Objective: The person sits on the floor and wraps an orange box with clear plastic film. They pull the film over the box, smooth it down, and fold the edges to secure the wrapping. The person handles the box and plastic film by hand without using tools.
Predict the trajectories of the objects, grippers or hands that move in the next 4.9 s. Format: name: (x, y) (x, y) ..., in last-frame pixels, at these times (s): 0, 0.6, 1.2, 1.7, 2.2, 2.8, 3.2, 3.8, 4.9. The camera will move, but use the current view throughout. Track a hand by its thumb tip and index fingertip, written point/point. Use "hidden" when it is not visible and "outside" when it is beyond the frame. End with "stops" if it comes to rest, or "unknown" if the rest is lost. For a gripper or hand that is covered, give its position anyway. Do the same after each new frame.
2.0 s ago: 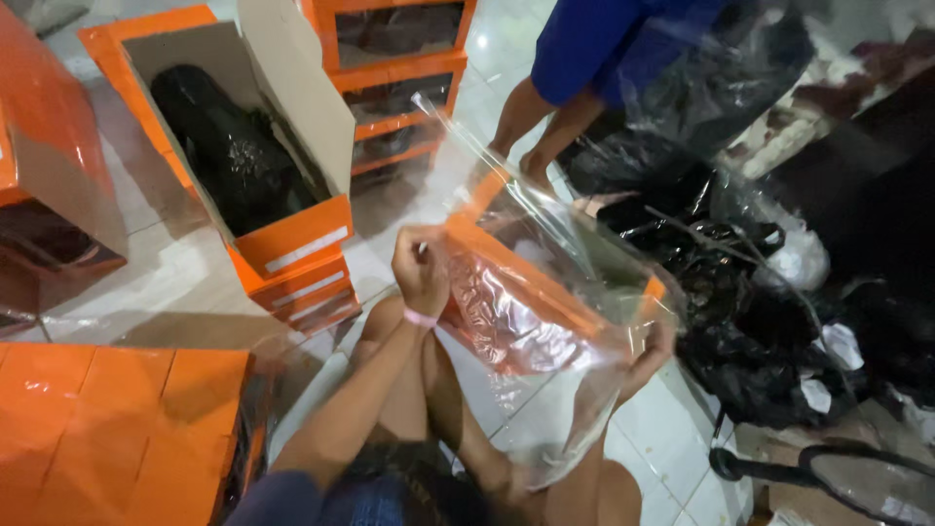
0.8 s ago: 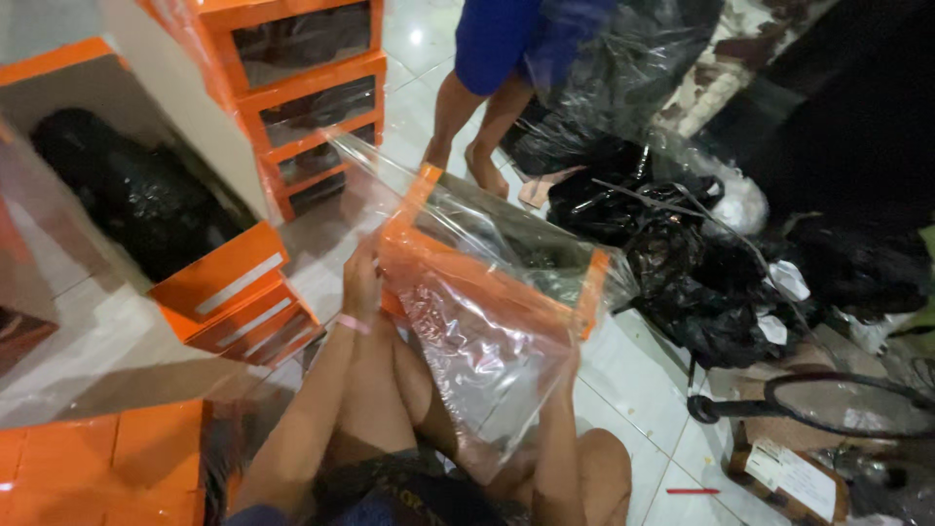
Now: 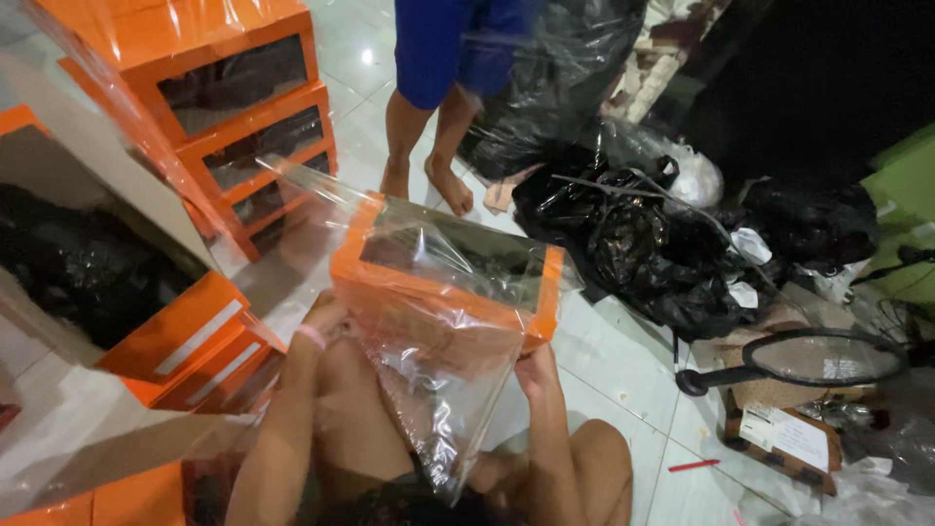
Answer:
clear plastic bag: (438, 300) (421, 272) (377, 296) (370, 287) (309, 315) (314, 273) (377, 288) (401, 296) (552, 311)
left hand: (360, 293)/(365, 293) (327, 251)/(332, 254) (274, 296)/(281, 292) (288, 249)/(291, 235) (174, 251)/(175, 175) outside (162, 283)/(158, 239) (210, 297)/(263, 288) (369, 312)/(376, 305)
right hand: (536, 318)/(517, 315) (530, 275)/(505, 267) (452, 356)/(440, 347) (453, 363)/(446, 347) (457, 443)/(537, 357) (583, 270)/(576, 269) (500, 354)/(506, 325) (453, 363)/(430, 340) (538, 383)/(532, 360)

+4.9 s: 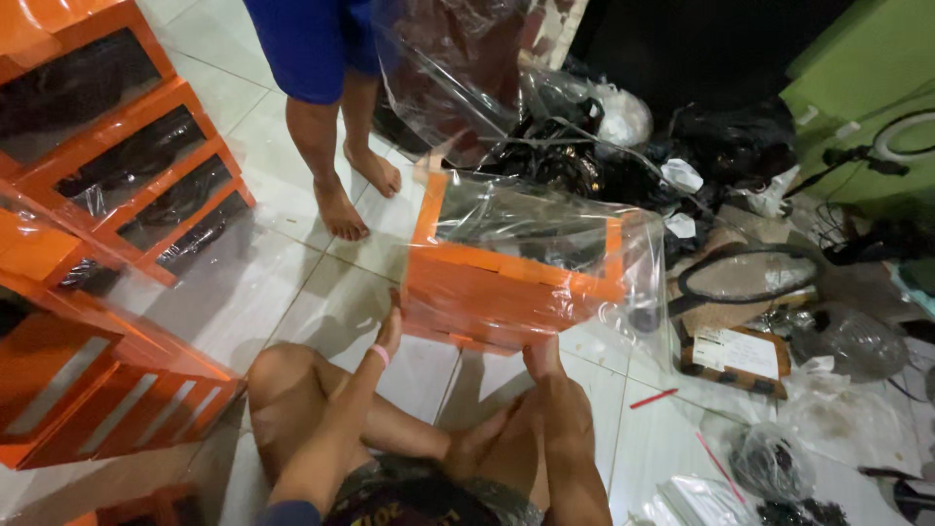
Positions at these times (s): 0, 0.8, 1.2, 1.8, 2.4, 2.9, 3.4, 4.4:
clear plastic bag: (533, 256) (519, 156) (501, 124) (534, 163) (545, 212) (546, 218) (537, 259) (533, 269)
left hand: (395, 280)/(396, 277) (393, 116)/(409, 109) (396, 86)/(386, 73) (365, 228)/(388, 212) (391, 264)/(393, 277) (411, 216)/(407, 233) (383, 274)/(394, 291) (422, 250)/(417, 269)
right hand: (532, 312)/(525, 298) (660, 149)/(653, 148) (582, 245)/(656, 188) (618, 261)/(593, 241) (556, 303)/(540, 298) (567, 259)/(544, 246) (549, 302)/(533, 291) (556, 285)/(542, 275)

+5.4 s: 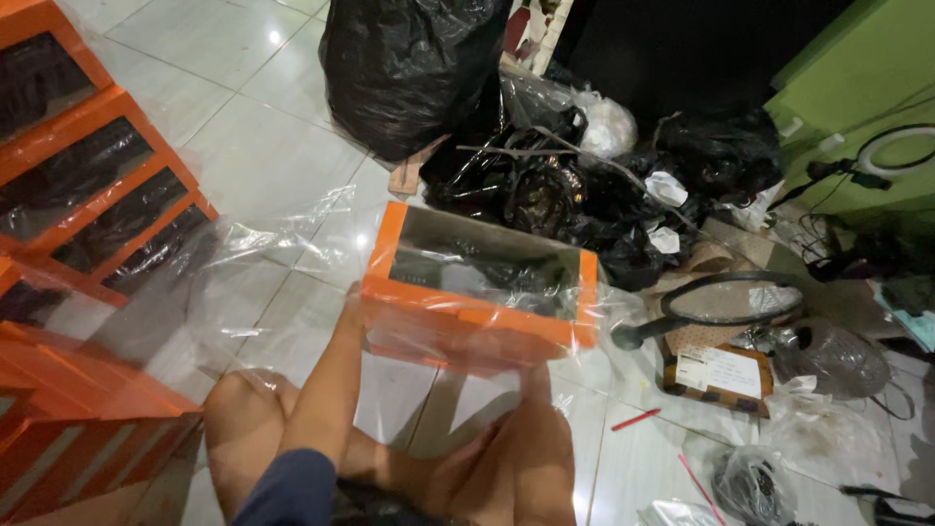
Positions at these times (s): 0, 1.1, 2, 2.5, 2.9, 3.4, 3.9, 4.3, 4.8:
clear plastic bag: (489, 300) (493, 300) (481, 272) (482, 269) (480, 264) (474, 250) (503, 254) (502, 267) (489, 279)
left hand: (399, 257)/(402, 269) (379, 316)/(377, 293) (373, 309)/(378, 316) (381, 301)/(383, 309) (367, 285)/(358, 278) (371, 213)/(314, 145) (319, 194)/(321, 199) (384, 293)/(382, 301) (387, 305)/(378, 314)
right hand: (533, 320)/(523, 309) (535, 352)/(534, 338) (508, 341)/(506, 341) (494, 329)/(493, 336) (502, 321)/(505, 321) (624, 238)/(625, 225) (596, 282)/(574, 267) (503, 348)/(496, 366) (504, 331)/(493, 338)

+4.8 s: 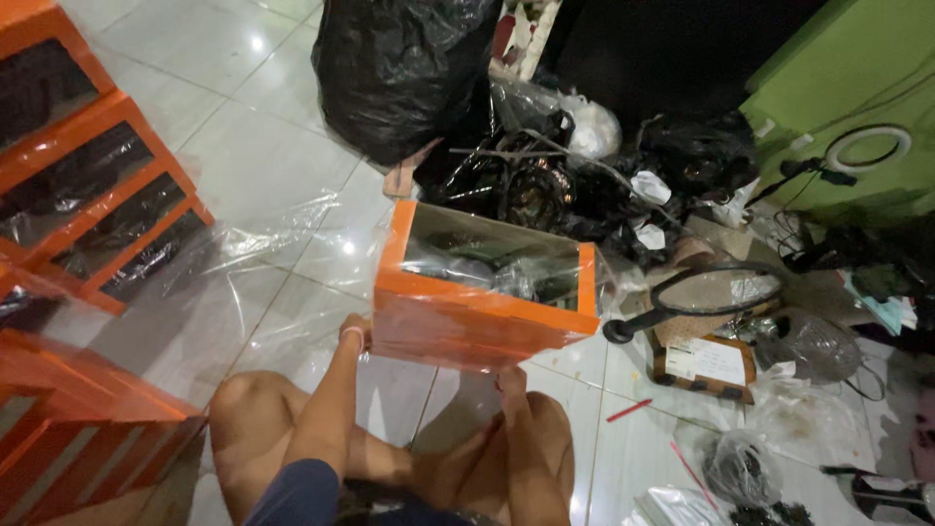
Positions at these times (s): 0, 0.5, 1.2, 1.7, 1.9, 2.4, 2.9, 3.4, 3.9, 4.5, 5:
stack of orange shoe boxes: (479, 289) (479, 289) (472, 269) (430, 305) (430, 299) (420, 298) (413, 319) (418, 302) (425, 324) (411, 336) outside
clear plastic bag: (489, 289) (478, 292) (474, 276) (429, 307) (430, 302) (427, 293) (424, 314) (426, 303) (434, 323) (428, 329) (496, 492)
left hand: (386, 318)/(376, 327) (368, 317)/(358, 325) (396, 330)/(367, 331) (356, 392)/(351, 367) (360, 360)/(349, 365) (351, 168)/(347, 168) (406, 376)/(423, 360) (281, 302)/(294, 299) (317, 251)/(338, 236) (381, 356)/(385, 348) outside
right hand: (506, 342)/(495, 350) (501, 376)/(502, 414) (496, 341)/(497, 339) (476, 417)/(478, 404) (479, 411)/(479, 404) (556, 301)/(572, 322) (562, 281)/(555, 311) (574, 283)/(567, 316) (577, 326)/(572, 339) (463, 259)/(476, 274) outside

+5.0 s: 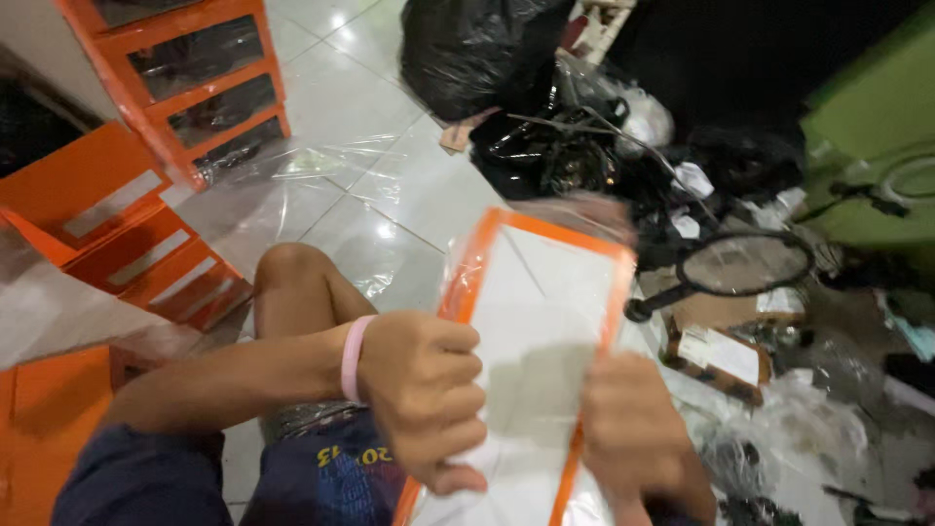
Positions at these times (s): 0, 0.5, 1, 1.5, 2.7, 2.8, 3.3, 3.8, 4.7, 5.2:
stack of orange shoe boxes: (519, 373) (514, 420) (543, 383) (549, 382) (536, 370) (537, 375) (529, 374) (512, 371) (522, 346) (520, 358)
clear plastic bag: (519, 368) (518, 417) (545, 380) (551, 378) (537, 366) (538, 372) (529, 374) (512, 371) (525, 346) (522, 358)
left hand: (478, 471)/(424, 416) (499, 525)/(463, 476) (535, 457)/(486, 429) (516, 456)/(478, 426) (559, 400)/(514, 374) (557, 413)/(508, 384) (582, 391)/(560, 394) (517, 362)/(536, 346) (517, 355)/(522, 342) (514, 364)/(532, 337)
right hand: (635, 525)/(616, 449) outside/(543, 505) (540, 481)/(584, 500) (541, 459)/(561, 466) (458, 381)/(465, 369) (466, 378)/(470, 365) (477, 369)/(472, 357) (505, 407)/(497, 402) (551, 338)/(557, 333) (536, 356)/(538, 327)

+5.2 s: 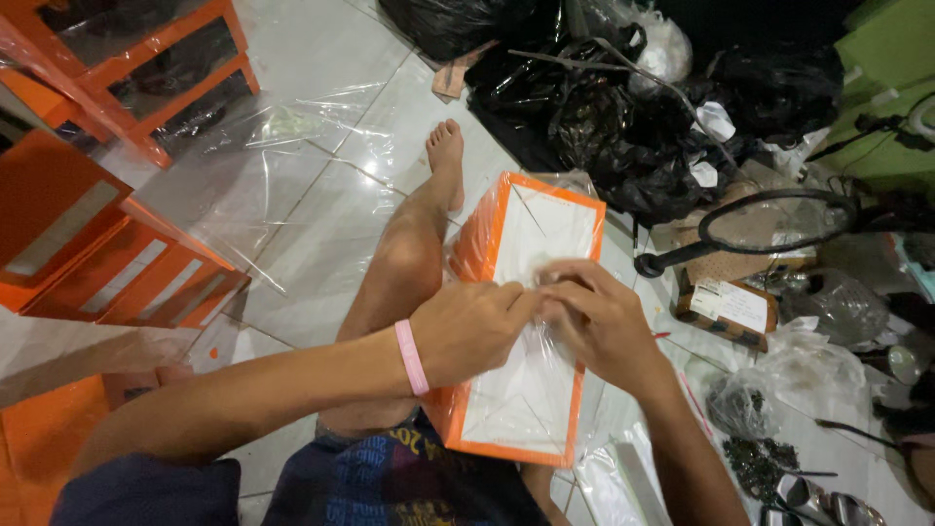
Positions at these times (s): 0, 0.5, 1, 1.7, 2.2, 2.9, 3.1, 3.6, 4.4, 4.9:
stack of orange shoe boxes: (519, 321) (516, 318) (511, 307) (512, 299) (506, 302) (508, 299) (504, 304) (500, 291) (489, 293) (491, 293)
clear plastic bag: (522, 321) (519, 318) (514, 307) (515, 296) (511, 299) (512, 294) (509, 299) (507, 290) (492, 287) (496, 288)
left hand: (513, 329)/(532, 298) (514, 321)/(518, 305) (519, 301)/(517, 294) (523, 296)/(519, 290) (527, 296)/(519, 282) (516, 259)/(509, 238) (506, 267)/(503, 252) (531, 279)/(535, 274) (494, 273)/(487, 270) (501, 276)/(494, 276)
right hand: (537, 318)/(538, 287) (539, 327)/(532, 308) (545, 320)/(540, 269) (546, 258)/(543, 254) (544, 277)/(534, 285) (552, 300)/(551, 306) (554, 300)/(546, 313) (537, 301)/(542, 300) (501, 258)/(499, 244) (516, 287)/(512, 271)

